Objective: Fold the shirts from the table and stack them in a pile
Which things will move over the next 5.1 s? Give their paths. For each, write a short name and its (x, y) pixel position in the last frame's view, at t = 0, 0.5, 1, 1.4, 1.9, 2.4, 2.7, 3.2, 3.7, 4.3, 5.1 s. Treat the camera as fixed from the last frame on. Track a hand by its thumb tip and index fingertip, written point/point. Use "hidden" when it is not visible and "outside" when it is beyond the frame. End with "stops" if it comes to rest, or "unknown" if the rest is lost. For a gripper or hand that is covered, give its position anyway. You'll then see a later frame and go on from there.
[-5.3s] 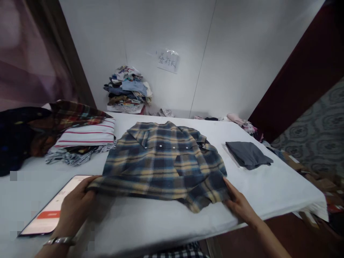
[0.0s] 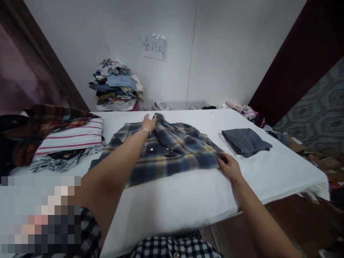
blue and yellow plaid shirt: (164, 150) (158, 151) (159, 150) (160, 152) (162, 154) (163, 153) (163, 152) (162, 153) (157, 156) (155, 153) (153, 153)
right hand: (219, 159)/(219, 154) (220, 159)/(219, 154) (220, 158)/(220, 154) (221, 158)/(221, 155) (222, 159)/(221, 155) (210, 165)/(206, 159) (208, 166)/(204, 160) (207, 166)/(203, 158) (208, 161)/(204, 157) (209, 168)/(205, 165) (213, 162)/(210, 165)

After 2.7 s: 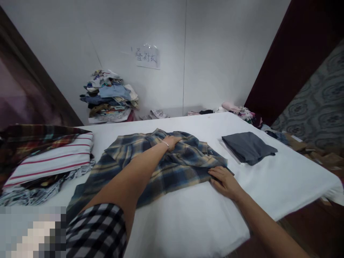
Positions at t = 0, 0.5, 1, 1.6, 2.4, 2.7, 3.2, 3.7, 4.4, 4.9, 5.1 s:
blue and yellow plaid shirt: (161, 166) (160, 168) (154, 172) (152, 169) (150, 170) (150, 169) (151, 167) (146, 168) (148, 174) (154, 181) (154, 181)
left hand: (175, 145)/(180, 142) (178, 130)/(175, 130) (155, 151)/(156, 151) (111, 200)/(116, 201) (108, 205)/(118, 196) (115, 202)/(119, 197) (112, 202)/(117, 194) (114, 212)/(120, 197) (112, 224)/(121, 214) (107, 211)/(113, 204) (112, 202)/(112, 198)
right hand: (212, 180)/(207, 173) (211, 180)/(206, 171) (211, 174)/(206, 169) (214, 182)/(208, 178) (217, 176)/(215, 179) (203, 170)/(202, 170) (197, 162)/(197, 163) (235, 170)/(233, 167) (243, 178)/(237, 175) (178, 191)/(174, 175) (167, 192)/(167, 177)

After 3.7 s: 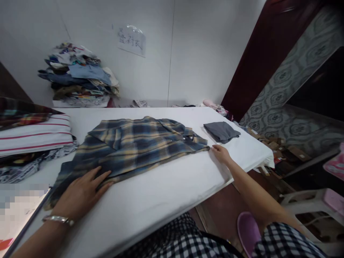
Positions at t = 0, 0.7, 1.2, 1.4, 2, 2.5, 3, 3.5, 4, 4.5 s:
blue and yellow plaid shirt: (137, 147) (139, 152) (147, 156) (147, 156) (151, 156) (149, 157) (147, 155) (144, 158) (142, 160) (148, 157)
left hand: (108, 182)/(112, 174) (107, 193)/(114, 187) (104, 179)/(107, 176) (105, 175)/(104, 174) (115, 146)/(114, 148) (81, 158)/(77, 159) (103, 158)/(95, 151) stops
right hand: (212, 147)/(210, 146) (217, 152)/(213, 151) (169, 160)/(165, 150) (159, 165)/(157, 155) unknown

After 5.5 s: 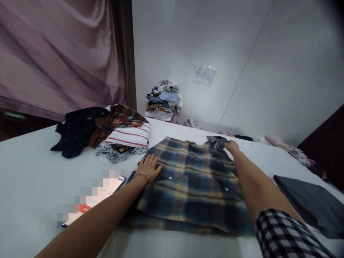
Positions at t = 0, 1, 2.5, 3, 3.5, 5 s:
blue and yellow plaid shirt: (191, 183) (187, 182) (191, 185) (193, 186) (192, 184) (195, 195)
left hand: (160, 166)/(157, 157) (159, 166)/(156, 157) (160, 163)/(155, 158) (170, 143)/(173, 137) (168, 138)/(168, 136) (140, 192)/(147, 192)
right hand: (223, 141)/(225, 140) (235, 158)/(235, 156) (226, 143)/(224, 142) (220, 145)/(224, 144) unknown

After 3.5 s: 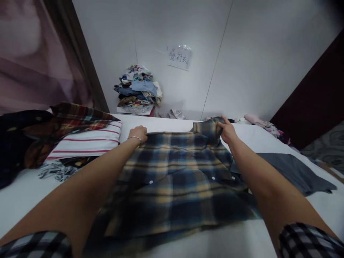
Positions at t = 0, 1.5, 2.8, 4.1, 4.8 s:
blue and yellow plaid shirt: (180, 179) (180, 198) (184, 201) (179, 190) (179, 193)
left hand: (145, 137)/(145, 134) (109, 214)/(120, 211) (185, 214)/(186, 216) unknown

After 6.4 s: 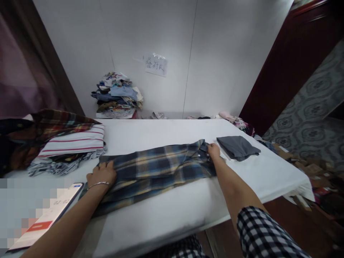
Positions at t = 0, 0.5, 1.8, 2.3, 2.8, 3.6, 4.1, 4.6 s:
blue and yellow plaid shirt: (156, 172) (157, 172) (174, 167) (181, 167) (188, 167) (185, 166) (182, 167) (178, 167)
left hand: (111, 167)/(114, 164) (112, 167)/(114, 163) (112, 172)/(100, 169) unknown
right hand: (210, 146)/(209, 146) (210, 146)/(209, 145) (165, 176)/(164, 165) (165, 177)/(163, 166) (174, 162)/(172, 154) (166, 168)/(164, 159) (148, 185)/(149, 169) (143, 186)/(146, 167)

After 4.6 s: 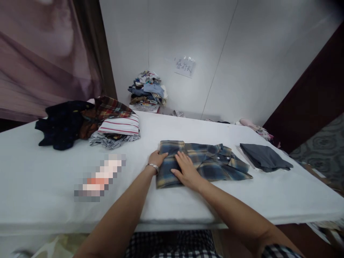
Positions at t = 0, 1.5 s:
blue and yellow plaid shirt: (200, 163) (191, 165)
left hand: (166, 153)/(163, 154) (155, 154)/(151, 156)
right hand: (171, 171)/(173, 156) (172, 156)/(172, 148)

